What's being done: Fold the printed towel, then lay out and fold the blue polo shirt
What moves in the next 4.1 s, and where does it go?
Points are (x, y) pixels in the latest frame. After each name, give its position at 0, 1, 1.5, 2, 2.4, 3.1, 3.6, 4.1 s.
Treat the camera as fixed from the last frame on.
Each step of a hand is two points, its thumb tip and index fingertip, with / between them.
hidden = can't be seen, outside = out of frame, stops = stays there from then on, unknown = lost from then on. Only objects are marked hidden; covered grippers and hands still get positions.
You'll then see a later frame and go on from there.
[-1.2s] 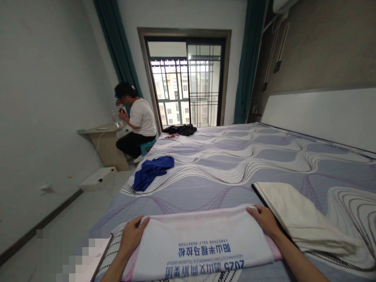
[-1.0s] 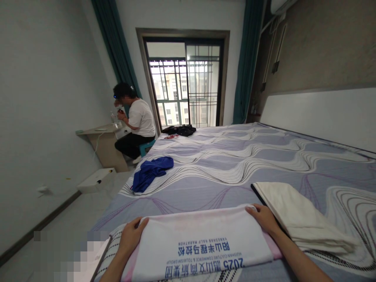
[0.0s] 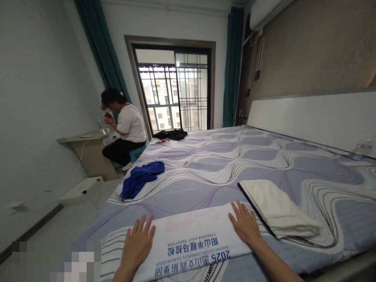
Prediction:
white and pink printed towel: (193, 241) (193, 241) (202, 236) (221, 232) (220, 233) (205, 249) (206, 251) (212, 246)
left hand: (151, 230)/(150, 218) outside/(109, 268) outside/(110, 269) (180, 272)/(176, 249) (201, 263)/(201, 245) (167, 276)/(166, 256) (169, 276)/(167, 256) (194, 254)/(198, 233)
right hand: (231, 216)/(233, 204) (144, 275)/(143, 255) (157, 237)/(156, 219) (241, 238)/(242, 232) (248, 234)/(247, 233) (227, 247)/(228, 247) (232, 244)/(231, 245) (213, 245)/(210, 223)

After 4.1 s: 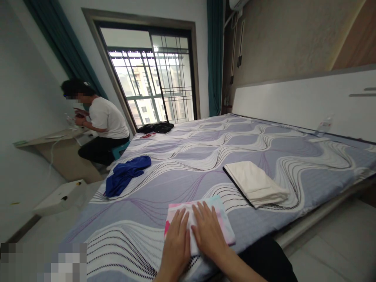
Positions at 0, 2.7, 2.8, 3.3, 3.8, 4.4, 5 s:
white and pink printed towel: (199, 226) (272, 182) (261, 177) (253, 181) (249, 182) (249, 178) (251, 177)
left hand: (183, 235)/(186, 217) (267, 188)/(266, 193) (259, 186)/(260, 190) (254, 187)/(255, 193) (248, 190)/(247, 195) (248, 192)/(250, 199) (248, 188)/(243, 179)
right hand: (200, 225)/(197, 206) (252, 153)/(250, 153) (240, 157)/(240, 158) (230, 163)/(230, 165) (227, 164)/(227, 166) (224, 164)/(224, 166) (252, 178)/(251, 171)

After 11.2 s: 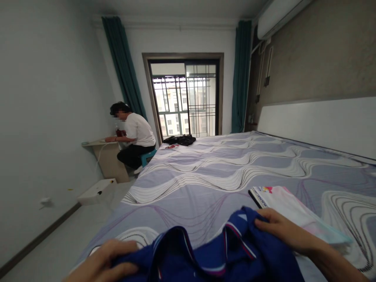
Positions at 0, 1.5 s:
blue polo shirt: (206, 257) (198, 217)
left hand: (133, 251)/(136, 247) (187, 192)/(187, 187)
right hand: (249, 215)/(244, 226) (208, 186)/(209, 179)

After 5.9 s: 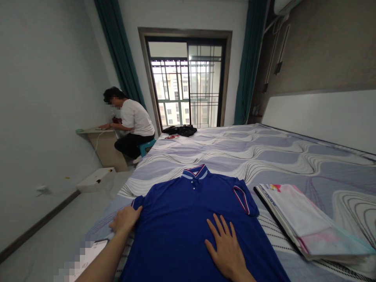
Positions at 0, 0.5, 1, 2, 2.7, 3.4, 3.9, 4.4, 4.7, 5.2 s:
blue polo shirt: (194, 227) (195, 227) (196, 228) (202, 224) (192, 225) (198, 208) (197, 204) stops
left hand: (141, 205)/(130, 212) (158, 192)/(155, 189) (148, 224)/(150, 225) (168, 226)/(174, 215) (164, 233)/(176, 220) (171, 195)/(173, 189) (166, 182)/(165, 184) (157, 199)/(160, 190) (151, 218)/(156, 206) (152, 208)/(161, 204)

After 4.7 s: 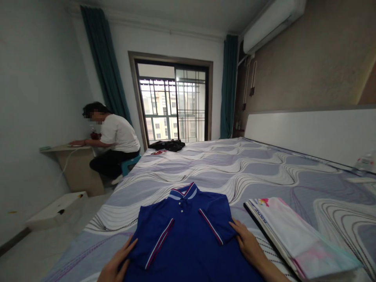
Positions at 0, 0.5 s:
left hand: (128, 260)/(135, 242) (130, 246)/(142, 238)

